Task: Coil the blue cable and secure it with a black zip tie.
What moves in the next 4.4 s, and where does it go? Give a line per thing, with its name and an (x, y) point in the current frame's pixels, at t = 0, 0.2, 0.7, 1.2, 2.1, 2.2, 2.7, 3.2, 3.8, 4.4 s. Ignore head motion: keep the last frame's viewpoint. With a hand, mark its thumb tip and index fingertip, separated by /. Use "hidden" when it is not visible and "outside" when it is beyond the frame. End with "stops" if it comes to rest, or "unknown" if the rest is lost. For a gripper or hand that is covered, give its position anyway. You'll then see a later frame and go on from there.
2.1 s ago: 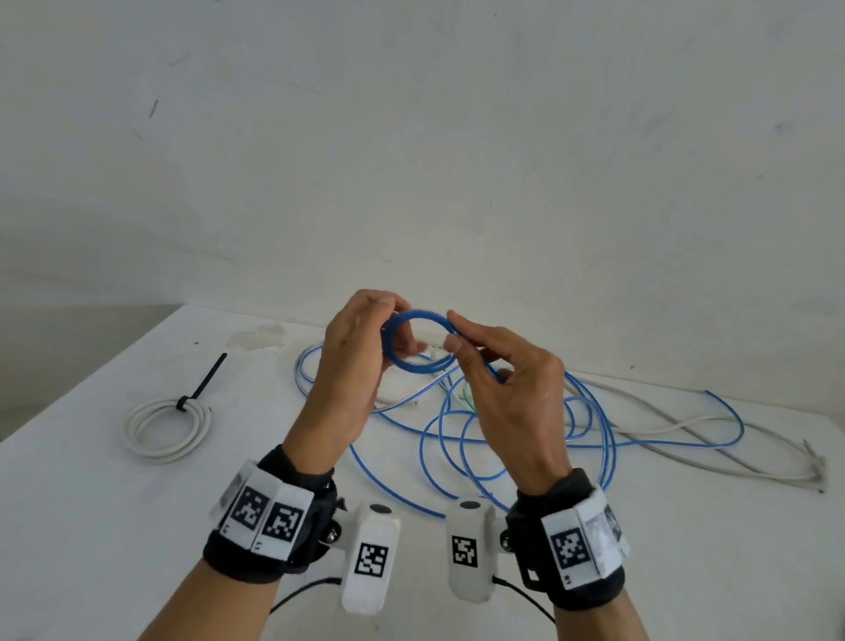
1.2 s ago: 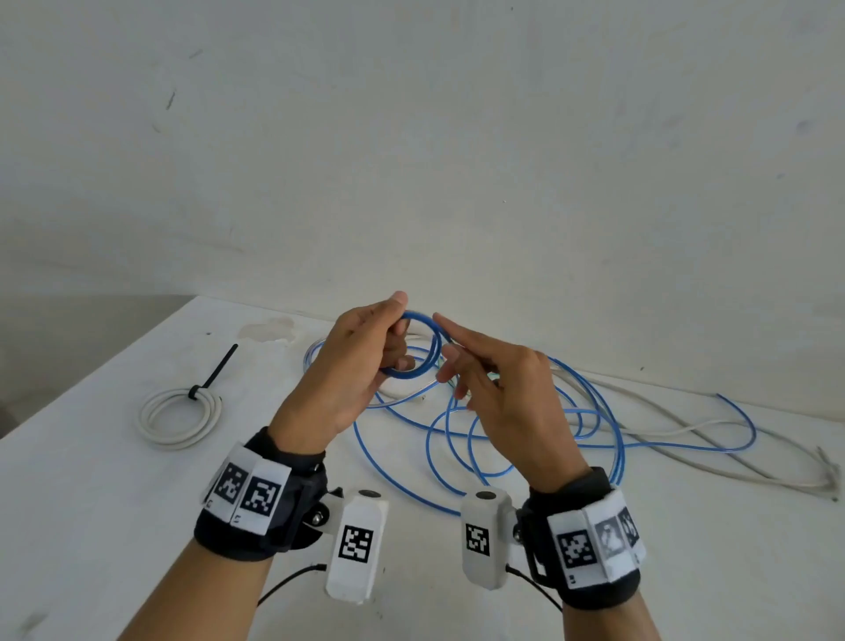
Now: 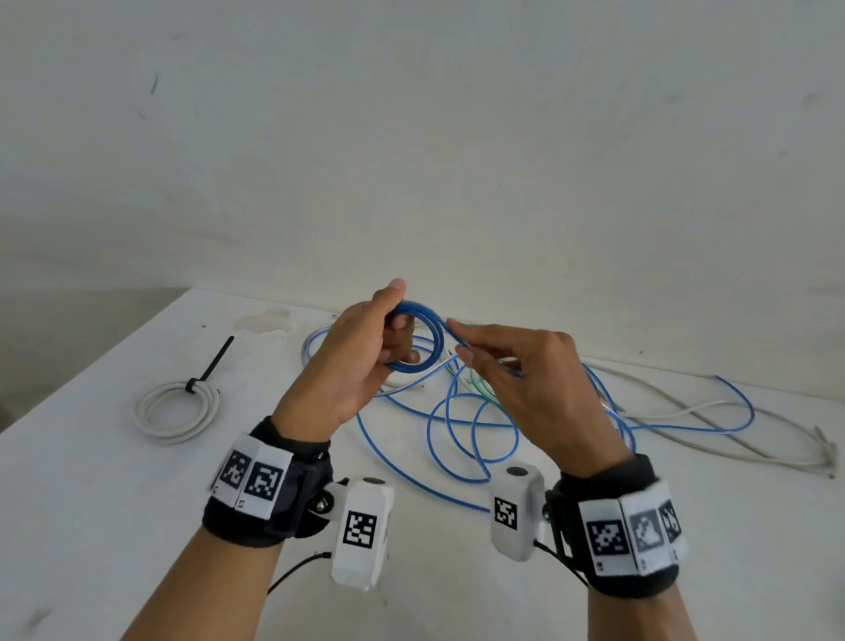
blue cable: (415, 337) (418, 327) (458, 307) (446, 346) (436, 297) (446, 299) (438, 351) (415, 319) (427, 318) (428, 318)
left hand: (401, 283)/(394, 324) (393, 272)/(395, 320) (430, 291)/(437, 294) (434, 325)/(436, 302) (412, 291)/(418, 290) (422, 291)/(425, 288) (435, 324)/(445, 328) (396, 301)/(404, 292) (399, 306)/(419, 305) (401, 311)/(418, 303)
right hand: (465, 348)/(452, 326) (450, 329)/(447, 313) (493, 311)/(493, 294) (477, 330)/(472, 314) (472, 311)/(474, 286) (484, 309)/(485, 286) (467, 333)/(460, 313) (463, 327)/(467, 314) (478, 314)/(468, 307) (477, 310)/(466, 310)

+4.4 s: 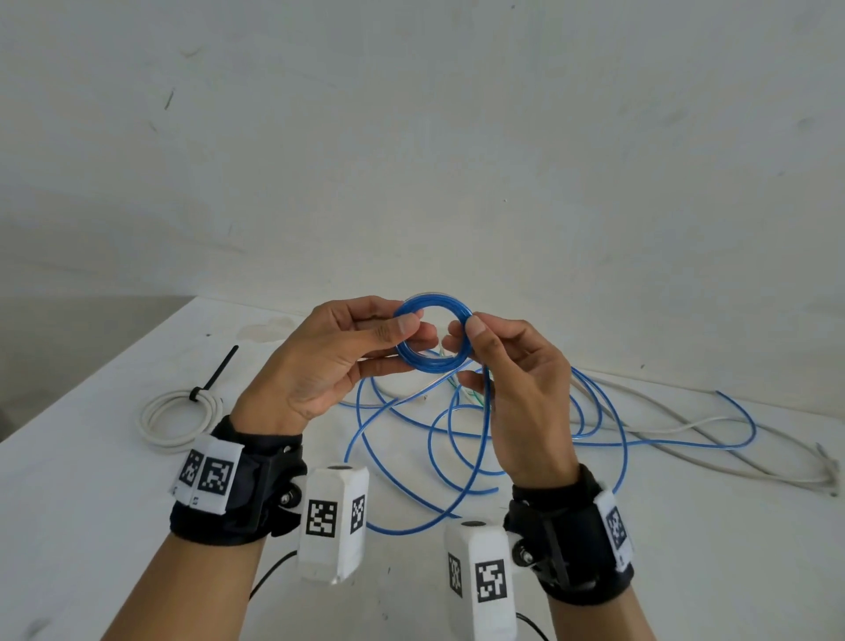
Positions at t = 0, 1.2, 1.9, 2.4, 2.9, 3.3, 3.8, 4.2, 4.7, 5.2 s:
blue cable: (433, 332) (414, 331) (391, 333) (420, 378) (402, 317) (422, 377) (405, 321) (422, 362) (411, 327) (446, 325)
left hand: (407, 324)/(423, 316) (392, 290)/(406, 315) (385, 272)/(379, 318) (418, 316)/(422, 374) (381, 269)/(389, 307) (421, 308)/(430, 368) (381, 267)/(385, 307) (412, 306)/(418, 351) (386, 271)/(396, 313) (422, 312)/(438, 307)
right hand: (481, 324)/(470, 325) (443, 337)/(452, 310) (445, 339)/(439, 314) (445, 360)/(438, 334) (442, 337)/(444, 305) (453, 357)/(447, 335) (442, 339)/(448, 302) (455, 351)/(450, 324) (443, 337)/(450, 290) (494, 319)/(491, 286)

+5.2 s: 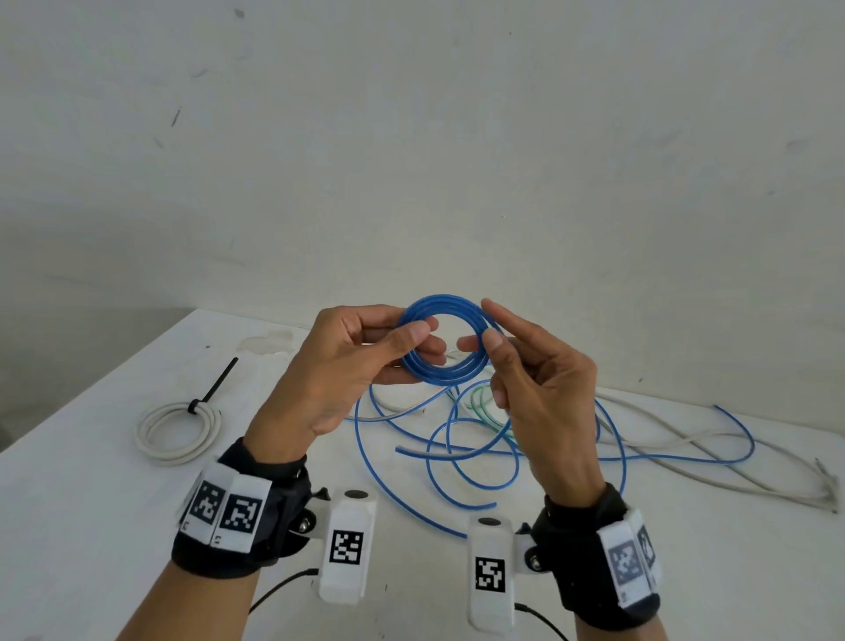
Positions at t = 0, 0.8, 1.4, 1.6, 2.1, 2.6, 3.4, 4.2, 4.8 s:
blue cable: (445, 340) (449, 361) (451, 333) (461, 329) (442, 407) (439, 357) (434, 397) (429, 324) (417, 409)
left hand: (421, 327)/(437, 322) (424, 350)/(429, 342) (421, 319)/(425, 313) (429, 324)/(434, 319) (435, 392)/(436, 381) (420, 336)/(423, 334) (431, 389)/(434, 369) (406, 315)/(413, 313) (431, 338)/(438, 392)
right hand: (492, 335)/(489, 302) (477, 346)/(482, 306) (496, 333)/(500, 343) (496, 338)/(506, 332) (463, 376)/(450, 366) (486, 341)/(477, 334) (463, 370)/(447, 344) (462, 342)/(477, 339) (448, 375)/(437, 359)

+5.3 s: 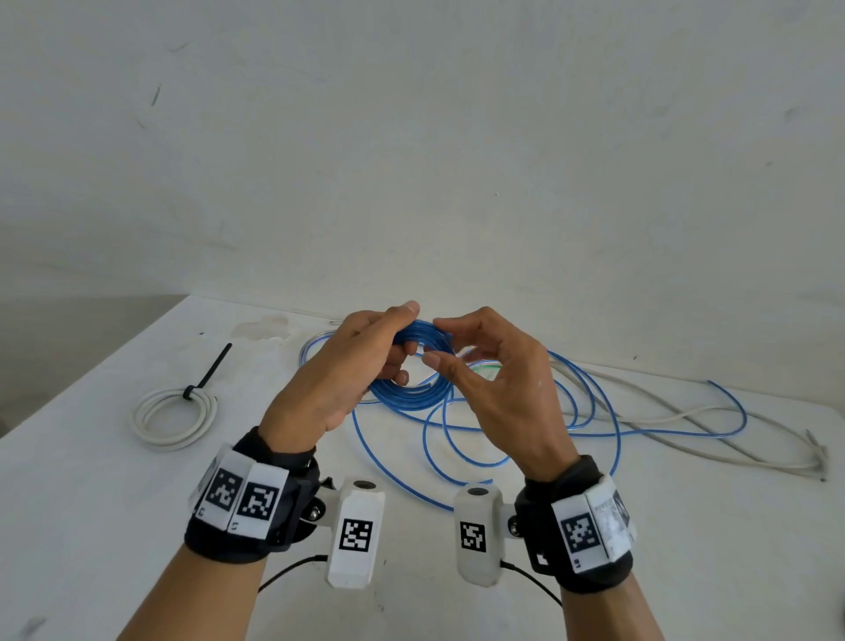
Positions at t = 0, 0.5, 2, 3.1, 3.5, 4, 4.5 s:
blue cable: (413, 366) (407, 385) (632, 512) (431, 379) (434, 378) (447, 383) (493, 437)
black zip tie: hidden hidden (731, 449) (456, 353) (455, 356) (472, 358) (523, 381)
left hand: (416, 303)/(422, 345) (420, 322)/(415, 371) (614, 435)/(609, 477) (434, 331)/(442, 340) (439, 332)/(450, 337) (453, 345)/(462, 352) (498, 390)/(490, 413)
right hand: (430, 352)/(437, 332) (425, 367)/(427, 351) (711, 452)/(714, 453) (456, 366)/(443, 395) (452, 377)/(441, 400) (485, 346)/(472, 361) (542, 341)/(535, 348)

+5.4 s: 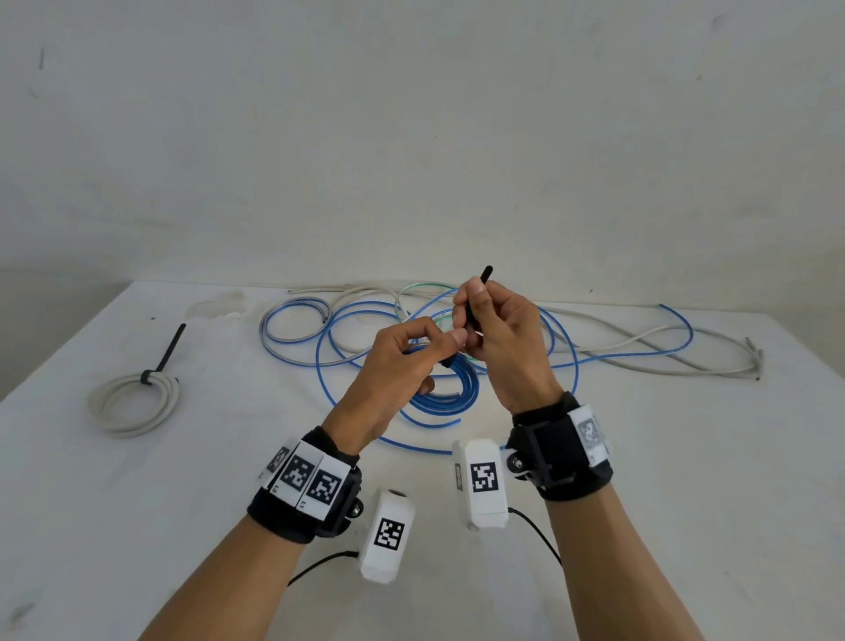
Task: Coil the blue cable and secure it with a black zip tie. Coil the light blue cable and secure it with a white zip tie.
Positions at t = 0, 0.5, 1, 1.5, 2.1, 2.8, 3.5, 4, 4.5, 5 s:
blue cable: (445, 383) (424, 395) (226, 392) (108, 395) (110, 403) (101, 405) stops
black zip tie: (475, 304) (457, 305) (197, 300) (109, 345) (90, 359) stops
light blue cable: (393, 443) (393, 443) (393, 443) (393, 443) (393, 443) (289, 487) (305, 283) (375, 244) (393, 248) (376, 285)
left hand: (461, 332)/(451, 358) (436, 334)/(423, 358) (197, 361)/(239, 364) (89, 383)/(90, 389) (55, 385)/(39, 392) (346, 374)/(332, 389) (268, 252)/(296, 273) (329, 228)/(355, 243) (359, 282)/(384, 278) (377, 322)/(385, 312)
right hand: (476, 281)/(455, 307) (465, 281)/(442, 301) (164, 293)/(196, 321) (148, 401)/(143, 391) (140, 408)/(162, 383) (364, 438)/(357, 433) (520, 309)/(512, 307) (421, 304)/(437, 292) (437, 290)/(431, 289) (417, 303)/(414, 303)

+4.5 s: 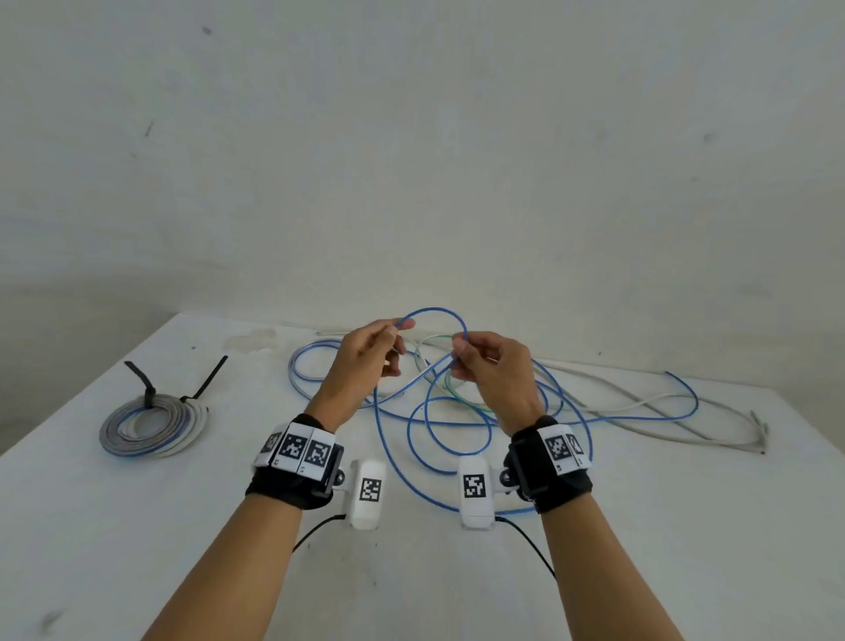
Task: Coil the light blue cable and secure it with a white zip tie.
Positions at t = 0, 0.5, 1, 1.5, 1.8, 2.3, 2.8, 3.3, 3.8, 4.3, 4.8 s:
light blue cable: (436, 311) (425, 343) (409, 340) (403, 337) (403, 357) (413, 380) (412, 337) (412, 393) (399, 335) (405, 388) (392, 321)
left hand: (389, 331)/(413, 329) (404, 368)/(411, 359) (388, 346)/(394, 338) (386, 335)/(390, 332) (397, 344)/(390, 328) (406, 370)/(408, 364) (395, 326)/(400, 329) (408, 380)/(411, 371) (378, 320)/(385, 320) (402, 371)/(403, 366) (367, 311)/(373, 312)
right hand: (459, 343)/(454, 342) (440, 354)/(438, 354) (409, 364)/(415, 355) (412, 366)/(410, 353) (417, 371)/(415, 371) (440, 358)/(432, 360) (439, 338)/(444, 334) (427, 369)/(422, 366) (438, 339)/(436, 340) (427, 367)/(424, 364) (445, 334)/(440, 329)

